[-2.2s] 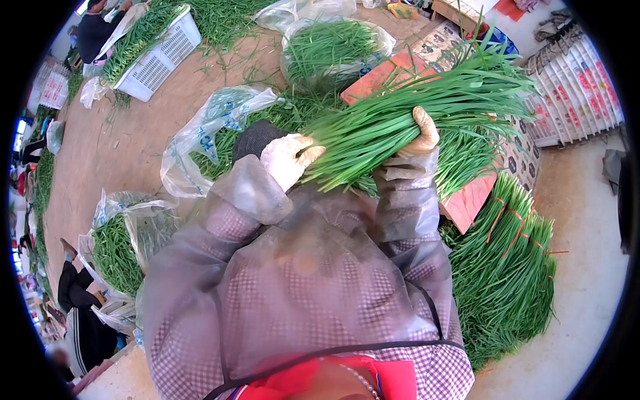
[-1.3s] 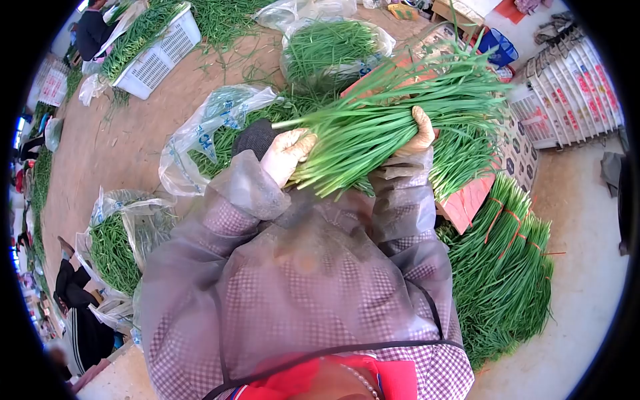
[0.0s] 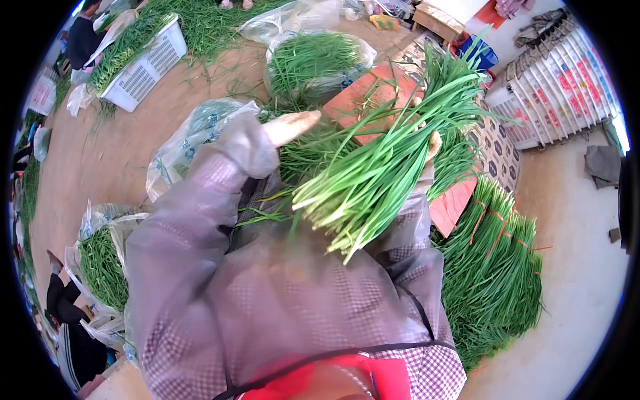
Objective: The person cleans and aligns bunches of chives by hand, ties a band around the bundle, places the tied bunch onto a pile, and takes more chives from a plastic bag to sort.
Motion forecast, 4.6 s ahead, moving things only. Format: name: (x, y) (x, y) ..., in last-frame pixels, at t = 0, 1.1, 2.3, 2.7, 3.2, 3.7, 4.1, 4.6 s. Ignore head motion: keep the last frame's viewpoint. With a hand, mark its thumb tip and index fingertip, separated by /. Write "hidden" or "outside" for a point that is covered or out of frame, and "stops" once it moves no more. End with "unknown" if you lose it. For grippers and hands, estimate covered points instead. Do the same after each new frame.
large bunch of green chives: (395, 160) (334, 154) (406, 126) (407, 122) (378, 122) (306, 123) (299, 127) (317, 136)
left hand: (308, 112)/(319, 111) (329, 174)/(340, 175) (307, 157)/(308, 143) (318, 148)/(319, 144) (320, 138)/(323, 111) (306, 135)/(335, 146) (293, 139)/(327, 138) (309, 143)/(343, 154)
right hand: (437, 135)/(418, 104) (355, 132)/(337, 125) (437, 110)/(430, 94) (436, 110)/(422, 98) (392, 104)/(372, 97) (302, 105)/(323, 84) (332, 94)/(349, 95) (321, 96)/(329, 97)

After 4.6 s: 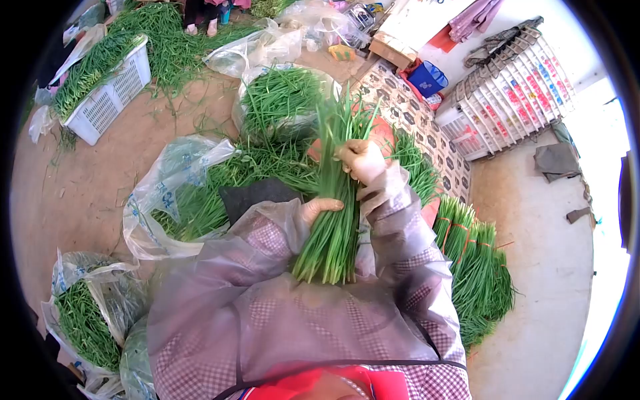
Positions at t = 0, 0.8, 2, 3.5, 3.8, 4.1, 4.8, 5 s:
large bunch of green chives: (337, 190) (343, 190) (346, 194) (345, 195) (336, 192) (328, 175) (273, 157) (274, 155)
left hand: (340, 200)/(365, 206) (350, 203)/(364, 210) (351, 204)/(363, 211) (339, 200)/(351, 205) (336, 177)/(348, 179) (331, 171)/(336, 161) (259, 132)/(281, 123) (261, 131)/(283, 122)
right hand: (335, 152)/(338, 150) (342, 146)/(339, 142) (359, 162)/(360, 160) (366, 207)/(356, 192) (332, 197)/(352, 166) (326, 191)/(346, 154) (367, 218)/(360, 223) (335, 213)/(333, 212)

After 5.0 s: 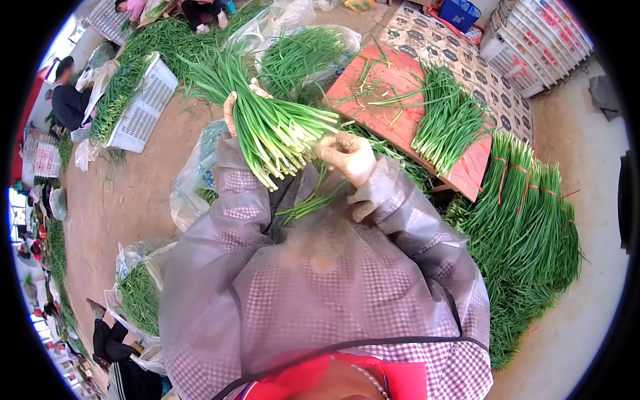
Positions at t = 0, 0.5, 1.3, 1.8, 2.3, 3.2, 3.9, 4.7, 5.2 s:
large bunch of green chives: (255, 112) (254, 110) (224, 115) (231, 117) (236, 119) (243, 117) (213, 112) (245, 101) (299, 118)
left hand: (233, 95)/(255, 80) (229, 93)/(251, 79) (197, 104)/(215, 88) (204, 105)/(225, 88) (208, 104)/(227, 90) (218, 101)/(240, 88) (188, 104)/(203, 92) (220, 88)/(238, 75) (299, 107)/(311, 104)
right hand: (315, 153)/(318, 154) (319, 137)/(320, 142) (349, 134)/(344, 138) (290, 121)/(287, 113) (296, 123)/(290, 115) (314, 130)/(312, 127) (364, 151)/(359, 129) (333, 102)/(330, 90) (316, 129)/(303, 108)

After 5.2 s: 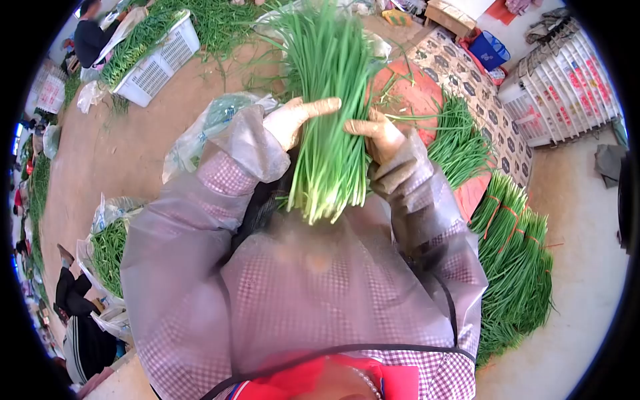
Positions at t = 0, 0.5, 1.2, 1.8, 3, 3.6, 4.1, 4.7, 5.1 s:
large bunch of green chives: (330, 112) (345, 137) (388, 132) (441, 120) (453, 116) (448, 117) (459, 131) (471, 147) (472, 152)
left hand: (335, 102)/(343, 102) (362, 149)/(365, 132) (368, 159)/(365, 166) (359, 146)/(362, 138) (356, 157)/(359, 153) (374, 167)/(381, 161) (334, 161)/(326, 161) (352, 131)/(340, 140) (385, 158)/(379, 161)
right hand: (345, 127)/(335, 103) (365, 113)/(341, 112) (410, 103)/(393, 91) (476, 107)/(468, 83) (491, 111)/(482, 99) (483, 110)/(474, 94) (499, 128)/(492, 116) (506, 152)/(502, 138) (500, 156)/(495, 112)

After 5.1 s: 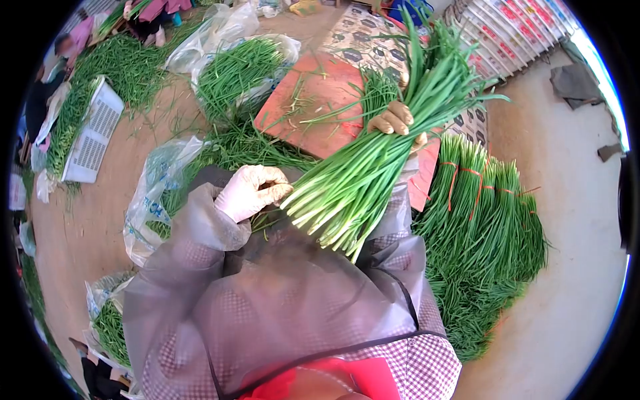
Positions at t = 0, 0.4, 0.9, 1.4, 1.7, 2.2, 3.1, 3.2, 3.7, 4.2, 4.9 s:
large bunch of green chives: (388, 145) (384, 148) (389, 138) (389, 147) (394, 147) (396, 152) (397, 161) (394, 163) (465, 174) (457, 171) (437, 152)
left hand: (288, 190)/(284, 194) (300, 181)/(299, 178) (346, 164)/(342, 151) (341, 156)/(338, 157) (278, 131)/(283, 129) (302, 160)/(308, 129) (328, 162)/(335, 152) (330, 165)/(331, 164) (226, 137)/(220, 130) (345, 145)/(340, 149) (339, 125)/(341, 129)
right hand: (425, 137)/(406, 86) (413, 135)/(388, 86) (410, 123)/(396, 84) (411, 131)/(398, 95) (427, 134)/(412, 103) (427, 137)/(411, 108) (433, 142)/(416, 119) (431, 143)/(408, 100) (500, 166)/(488, 136) (484, 150)/(471, 134) (455, 128)/(444, 120)

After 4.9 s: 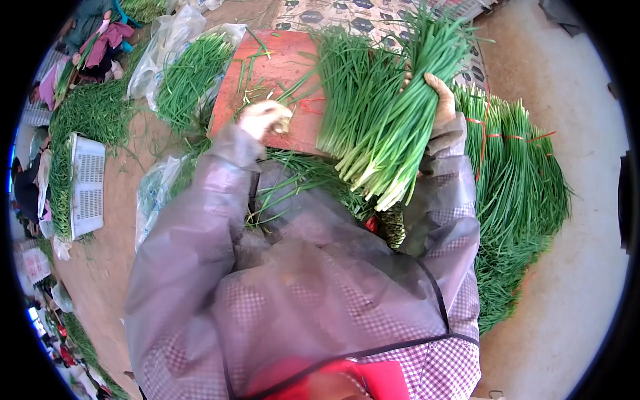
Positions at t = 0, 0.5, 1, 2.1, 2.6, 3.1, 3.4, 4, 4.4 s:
large bunch of green chives: (412, 112) (368, 94) (350, 88) (350, 87) (357, 88) (355, 86) (350, 84) (355, 83) (357, 80)
left hand: (284, 111)/(289, 114) (310, 110)/(315, 105) (363, 144)/(319, 104) (357, 127)/(336, 100) (360, 141)/(323, 100) stops
right hand: (429, 75)/(413, 67) (369, 67)/(367, 69) (352, 58)/(371, 66) (351, 140)/(354, 130) (373, 136)/(366, 125) (373, 83)/(374, 72) (368, 98)/(367, 86) (380, 66)/(390, 42) (403, 22)/(419, 25)

